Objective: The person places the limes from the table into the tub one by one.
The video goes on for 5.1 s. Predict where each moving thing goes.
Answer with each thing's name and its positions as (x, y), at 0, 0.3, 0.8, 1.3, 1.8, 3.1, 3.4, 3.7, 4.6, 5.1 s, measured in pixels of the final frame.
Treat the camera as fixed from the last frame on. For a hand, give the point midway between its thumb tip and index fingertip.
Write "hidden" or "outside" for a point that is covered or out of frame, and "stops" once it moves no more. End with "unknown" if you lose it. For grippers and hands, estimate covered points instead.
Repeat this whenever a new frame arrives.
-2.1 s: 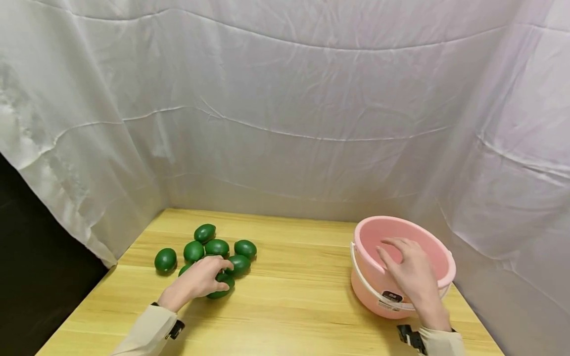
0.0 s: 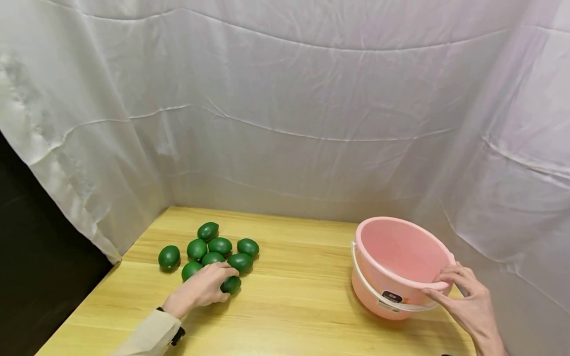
green lime: (229, 284) (233, 276) (243, 263) (255, 249) (279, 241) (332, 231) (346, 233) (355, 232) (371, 237) (382, 255)
left hand: (236, 284) (241, 276) (252, 261) (266, 248) (291, 242) (342, 229) (356, 232) (363, 231) (379, 235) (377, 240)

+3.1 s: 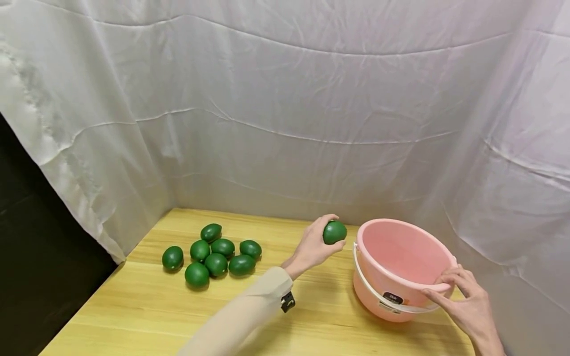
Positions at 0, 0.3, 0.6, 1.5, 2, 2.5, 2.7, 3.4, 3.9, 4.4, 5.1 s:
green lime: (334, 232) (348, 234) (356, 233) (373, 238) (383, 256) (394, 275) hidden hidden hidden hidden hidden
left hand: (343, 231) (357, 233) (364, 233) (381, 236) (378, 241) (378, 244) (368, 243) (319, 250) (299, 252) (278, 256) (257, 261)

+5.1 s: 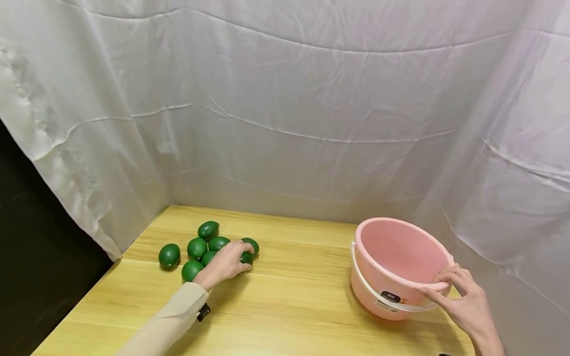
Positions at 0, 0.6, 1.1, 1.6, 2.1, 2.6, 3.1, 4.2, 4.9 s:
green lime: (242, 259) (241, 261) (243, 262) (244, 259) (251, 253) (270, 247) (293, 241) (335, 232) (361, 235)
left hand: (255, 259) (246, 260) (248, 262) (251, 261) (261, 255) (282, 250) (304, 243) (346, 234) (369, 236)

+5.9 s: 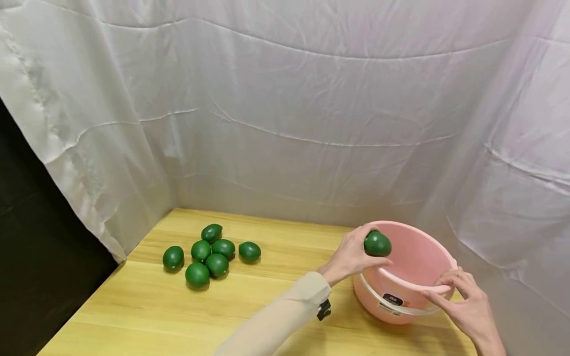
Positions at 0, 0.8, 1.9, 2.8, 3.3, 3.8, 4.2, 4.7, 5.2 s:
green lime: (377, 244) (388, 269) stops
green lime: (249, 251) (249, 251) (249, 251) (249, 251) (252, 250) (252, 250) (256, 252) (260, 252) (269, 243)
left hand: (389, 246) (386, 249) (334, 251) (284, 245) (260, 249) (259, 249) (265, 252) (269, 255) (279, 244)

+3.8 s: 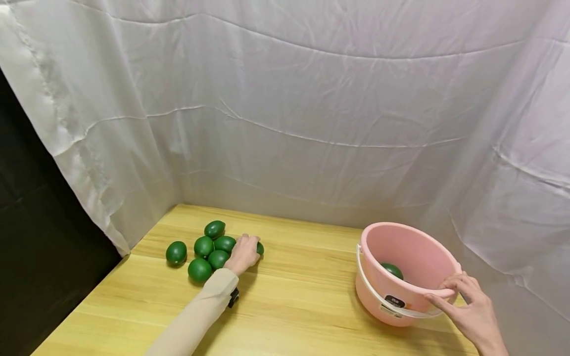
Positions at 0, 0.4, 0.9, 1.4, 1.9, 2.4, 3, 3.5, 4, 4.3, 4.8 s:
green lime: (255, 248) (258, 250) (263, 250) (271, 241) (286, 236) (304, 231) (342, 231) (356, 237) (374, 242) (379, 244) (381, 246)
left hand: (261, 247) (267, 250) (271, 254) (281, 243) (295, 238) (314, 234) (351, 234) (366, 238) (384, 243) (389, 245) (389, 247)

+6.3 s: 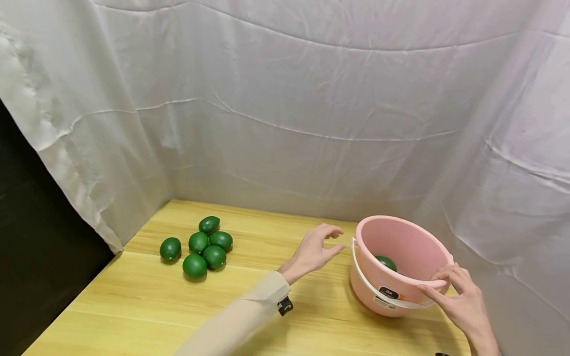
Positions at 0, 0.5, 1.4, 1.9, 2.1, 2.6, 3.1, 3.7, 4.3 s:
green lime: (194, 266) (194, 266) (194, 266) (194, 266) (194, 266) (194, 266) (198, 265) (198, 268) (205, 252)
left hand: (346, 239) (313, 250) (261, 251) (233, 253) (225, 254) (205, 257) (202, 265) (199, 272) (215, 254)

